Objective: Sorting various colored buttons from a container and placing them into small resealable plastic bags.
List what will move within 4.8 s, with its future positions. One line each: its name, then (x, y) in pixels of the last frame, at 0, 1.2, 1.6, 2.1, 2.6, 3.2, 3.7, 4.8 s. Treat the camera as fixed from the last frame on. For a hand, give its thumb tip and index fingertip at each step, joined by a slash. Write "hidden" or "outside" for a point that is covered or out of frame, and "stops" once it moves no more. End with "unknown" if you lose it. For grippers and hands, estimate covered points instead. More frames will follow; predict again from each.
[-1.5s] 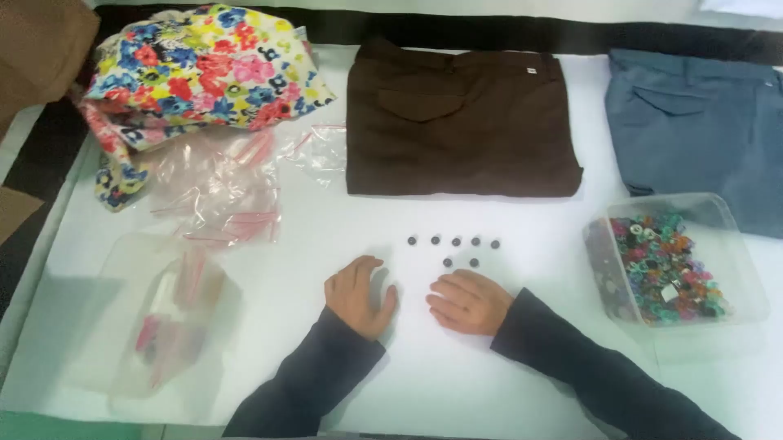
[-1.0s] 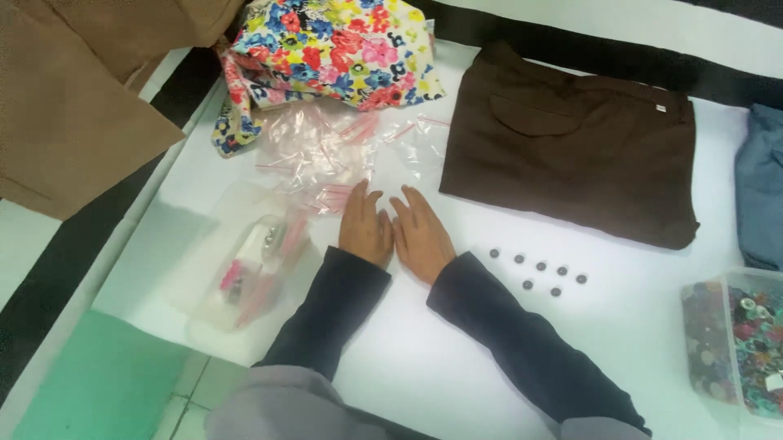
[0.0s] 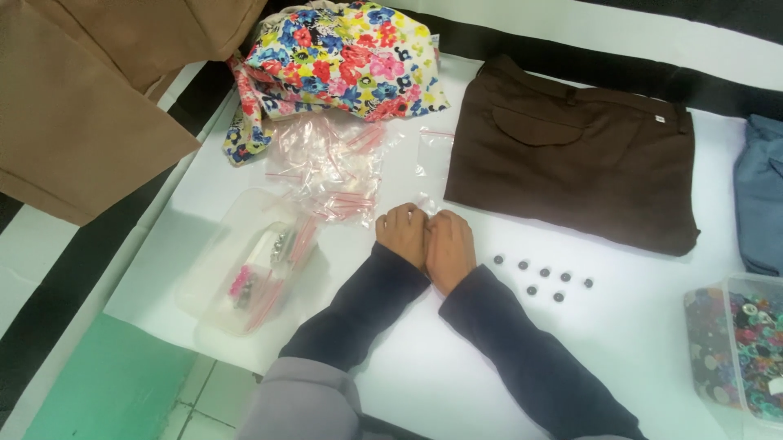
small clear zip bag: (414, 198) (511, 215) (534, 195) (539, 199) (540, 215) (567, 205) (561, 225) (557, 232)
left hand: (421, 223)/(418, 223) (486, 220)/(486, 223) (525, 206)/(518, 209) (537, 209)/(529, 211) (545, 231)/(541, 213) (539, 217)/(500, 172) (559, 257)/(563, 209) (557, 251)/(557, 214)
right hand: (434, 224)/(430, 227) (540, 288)/(568, 277) (540, 262)/(557, 236) (558, 220)/(560, 217) (574, 220)/(567, 221) (585, 213)/(582, 218) (569, 221)/(570, 228) (568, 228)/(569, 224)

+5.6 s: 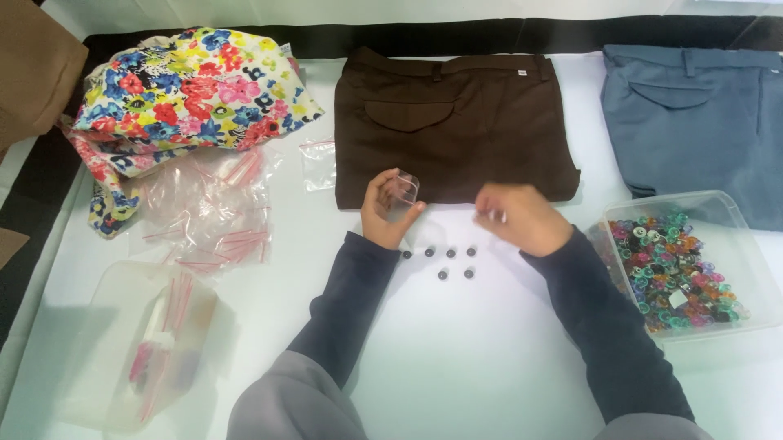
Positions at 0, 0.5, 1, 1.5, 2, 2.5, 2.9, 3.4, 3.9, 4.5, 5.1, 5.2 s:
small clear zip bag: (398, 196) (417, 213) (398, 203) (420, 209) (404, 201) (404, 199) (421, 219) (395, 193) (416, 213) (387, 191) (411, 209) (421, 217)
small dark button: (470, 252) (470, 252) (470, 251) (444, 183) (423, 210) (408, 229) hidden hidden hidden hidden hidden hidden
small dark button: (450, 253) (450, 253) (450, 253) (450, 253) (450, 253) (445, 208) (436, 194) hidden hidden hidden hidden hidden
small dark button: (428, 252) (428, 252) (428, 252) (428, 252) (428, 252) (428, 252) (428, 252) (436, 225) (446, 188) hidden hidden hidden
small dark button: (406, 254) (406, 254) (406, 254) (406, 254) (406, 254) (406, 254) (406, 254) (406, 254) (406, 254) (406, 254) (445, 192) (446, 189)
left hand: (428, 206)/(396, 170) (448, 227)/(417, 184) (381, 189)/(413, 171) (420, 220)/(436, 184) (386, 187)/(421, 174) (386, 189)/(418, 172) (425, 229)/(444, 195) (380, 183)/(407, 167) (410, 211)/(432, 187) (368, 178)/(398, 164) (397, 202)/(424, 180) (409, 226)/(436, 197)
right hand: (477, 221)/(481, 214) (442, 198)/(438, 189) (471, 256)/(468, 243) (444, 187)/(444, 177) (445, 230)/(449, 218) (447, 218)/(448, 210) (434, 201)/(437, 190) (431, 246)/(430, 231) (447, 190)/(446, 184) (420, 211)/(428, 219) (445, 200)/(441, 183) (445, 196)/(445, 183)

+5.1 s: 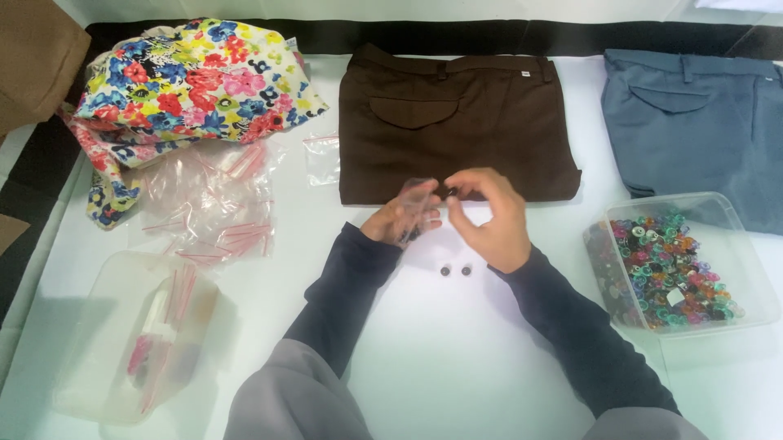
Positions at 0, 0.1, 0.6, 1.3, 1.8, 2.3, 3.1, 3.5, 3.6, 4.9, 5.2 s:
small clear zip bag: (414, 209) (424, 217) (404, 204) (418, 220) (420, 223) (403, 204) (420, 223) (409, 203) (419, 209) (462, 201) (463, 200)
small dark button: (445, 270) (445, 270) (445, 270) (442, 199) hidden hidden hidden hidden hidden hidden hidden
left hand: (400, 202)/(427, 180) (413, 226)/(439, 197) (383, 194)/(423, 179) (407, 224)/(436, 196) (410, 230)/(442, 208) (386, 197)/(421, 177) (398, 210)/(446, 205) (389, 179)/(432, 181) (402, 184)/(437, 183) (453, 223)/(452, 205) (449, 227)/(451, 206)
right hand: (451, 200)/(447, 183) (451, 196)/(452, 183) (447, 231)/(449, 218) (436, 210)/(438, 196) (444, 211)/(440, 202) (460, 276)/(460, 269) (446, 208)/(454, 173) (434, 238)/(435, 214) (433, 238)/(436, 214) (453, 216)/(452, 204) (456, 217)/(456, 204)

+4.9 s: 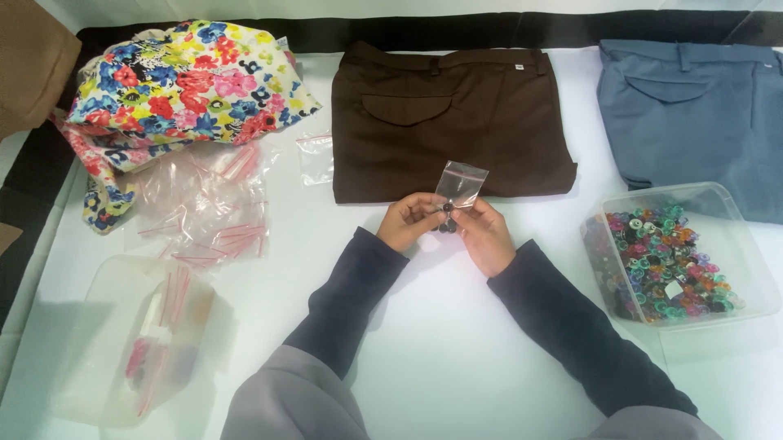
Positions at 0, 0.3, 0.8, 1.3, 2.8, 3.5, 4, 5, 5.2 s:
left hand: (447, 218)/(446, 201) (444, 222)/(446, 201) (443, 223)/(446, 201) (442, 217)/(447, 200) (442, 222)/(440, 196) (444, 224)/(442, 199) (444, 224)/(444, 202) (437, 228)/(445, 206) (434, 229)/(445, 206)

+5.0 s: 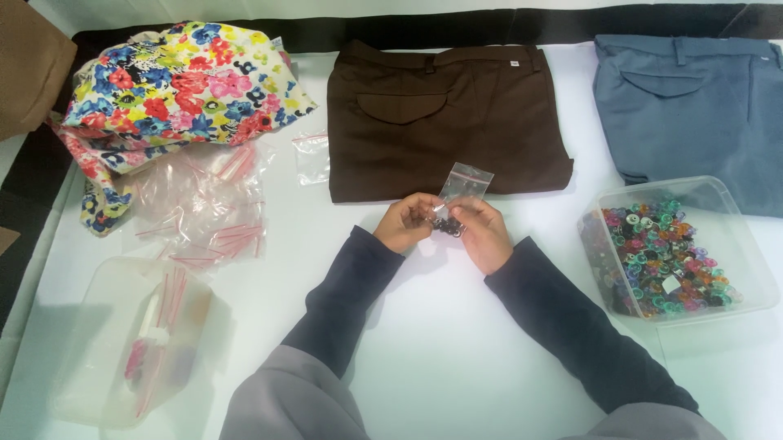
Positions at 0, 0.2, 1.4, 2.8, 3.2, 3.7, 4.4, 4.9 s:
small clear zip bag: (461, 197) (461, 197) (453, 193) (435, 190) (436, 192) (442, 194) (442, 217) (440, 221)
left hand: (433, 227)/(441, 204) (430, 227)/(441, 204) (439, 221)/(442, 201) (432, 212)/(438, 198) (433, 214)/(440, 199) (436, 218)/(439, 201) (436, 228)/(438, 213) (426, 212)/(429, 213)
right hand: (451, 209)/(450, 205) (450, 211)/(448, 207) (446, 219)/(444, 203) (442, 223)/(442, 213) (445, 217)/(442, 210) (442, 219)/(443, 211) (447, 215)/(445, 212) (454, 208)/(454, 208)

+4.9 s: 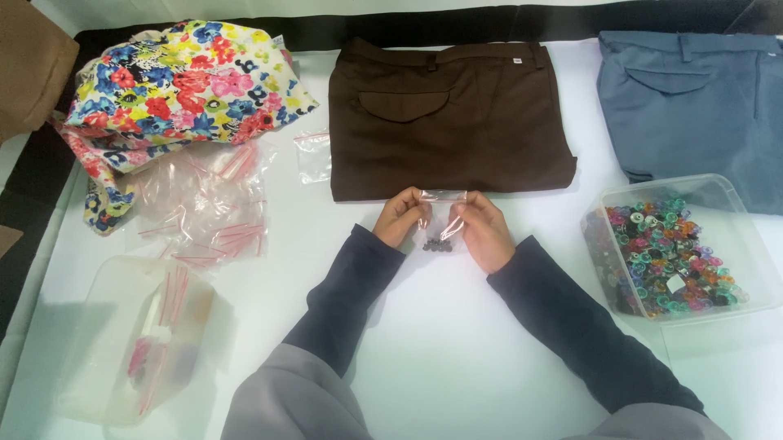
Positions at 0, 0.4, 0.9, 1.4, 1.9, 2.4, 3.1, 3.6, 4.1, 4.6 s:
small clear zip bag: (442, 220) (446, 225) (441, 230) (442, 235) stops
left hand: (428, 210)/(431, 212) (430, 206)/(429, 207) (429, 205)/(426, 207) (436, 210)/(431, 210) (440, 214)/(439, 211) (441, 212)/(443, 209) (441, 211)/(442, 208) (446, 214)/(446, 211) (439, 210)/(437, 210) (437, 210)/(431, 213)

